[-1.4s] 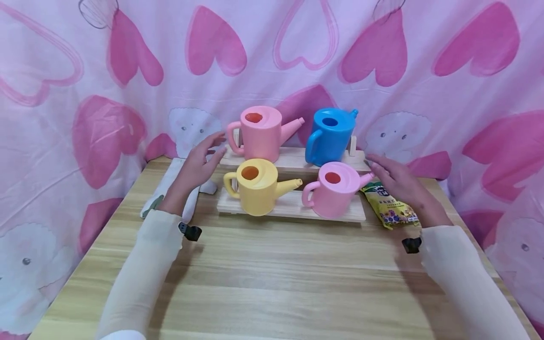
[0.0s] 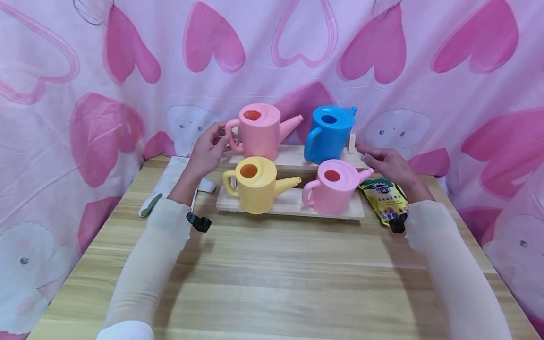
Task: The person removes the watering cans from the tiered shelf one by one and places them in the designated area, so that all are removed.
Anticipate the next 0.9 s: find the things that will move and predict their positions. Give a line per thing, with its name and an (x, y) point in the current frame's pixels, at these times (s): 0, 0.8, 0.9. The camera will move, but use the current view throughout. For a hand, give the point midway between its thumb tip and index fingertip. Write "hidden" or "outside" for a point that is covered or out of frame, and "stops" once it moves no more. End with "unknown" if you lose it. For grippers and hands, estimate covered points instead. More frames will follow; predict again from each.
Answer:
salmon pink watering can: (259, 129) (234, 116) (231, 114)
left hand: (232, 129) (203, 118) (200, 119)

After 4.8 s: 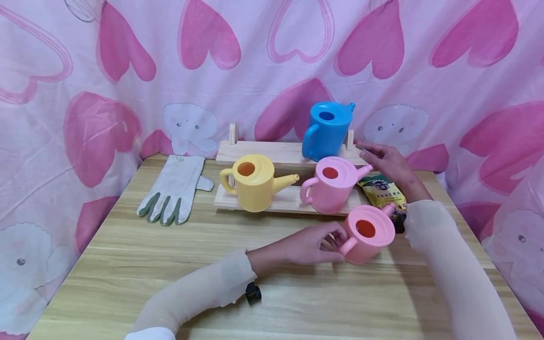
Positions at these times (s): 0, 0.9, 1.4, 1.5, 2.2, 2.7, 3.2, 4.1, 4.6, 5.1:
blue watering can: (327, 130) (327, 130) (327, 130) (327, 130) (327, 130) (328, 130) (327, 118) (315, 147) (296, 189) (293, 223)
left hand: (348, 251) (314, 142) (312, 131) (311, 131) (311, 135) (310, 136) (303, 122) (275, 146) (257, 191) (258, 228)

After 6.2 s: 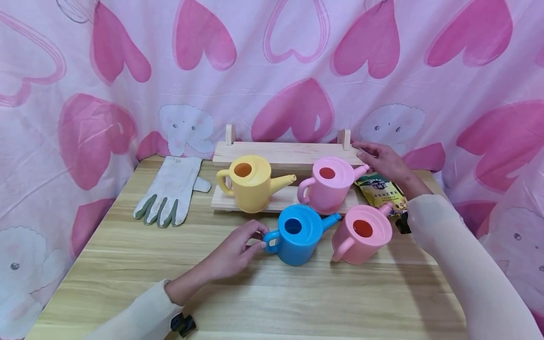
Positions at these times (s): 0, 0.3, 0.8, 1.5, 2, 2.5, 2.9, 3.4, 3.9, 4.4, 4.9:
yellow watering can: (251, 183) (251, 183) (251, 183) (251, 183) (251, 183) (251, 183) (252, 183) (252, 184) (247, 181) (236, 189) (238, 204)
left hand: (268, 243) (271, 240) (274, 240) (256, 216) (223, 179) (222, 172) (222, 174) (221, 178) (214, 182) (204, 195) (204, 211)

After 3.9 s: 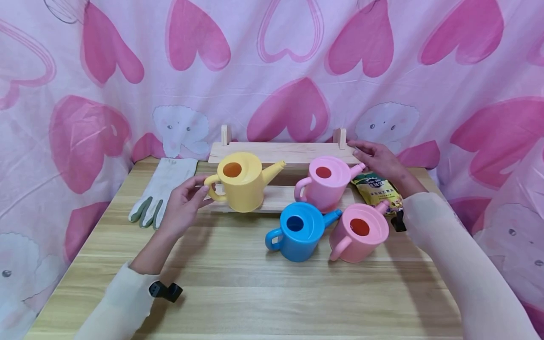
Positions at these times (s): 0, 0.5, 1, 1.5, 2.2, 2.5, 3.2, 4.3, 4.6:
yellow watering can: (242, 181) (232, 189) (234, 205) (236, 217) (242, 225) (243, 224) (243, 224) (245, 228) (245, 228)
left hand: (209, 183) (200, 196) (200, 213) (202, 225) (213, 235) (212, 235) (212, 230) (281, 180) (294, 174)

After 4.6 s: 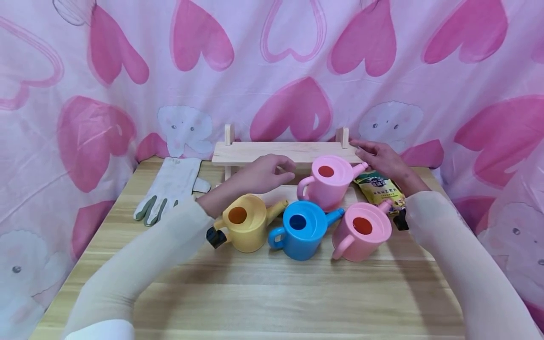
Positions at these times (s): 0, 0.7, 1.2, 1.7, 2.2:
light pink watering can: (329, 182) (329, 182) (329, 182) (330, 182) (326, 170)
left hand: (296, 173) (312, 186) (311, 189) (310, 186) (302, 169)

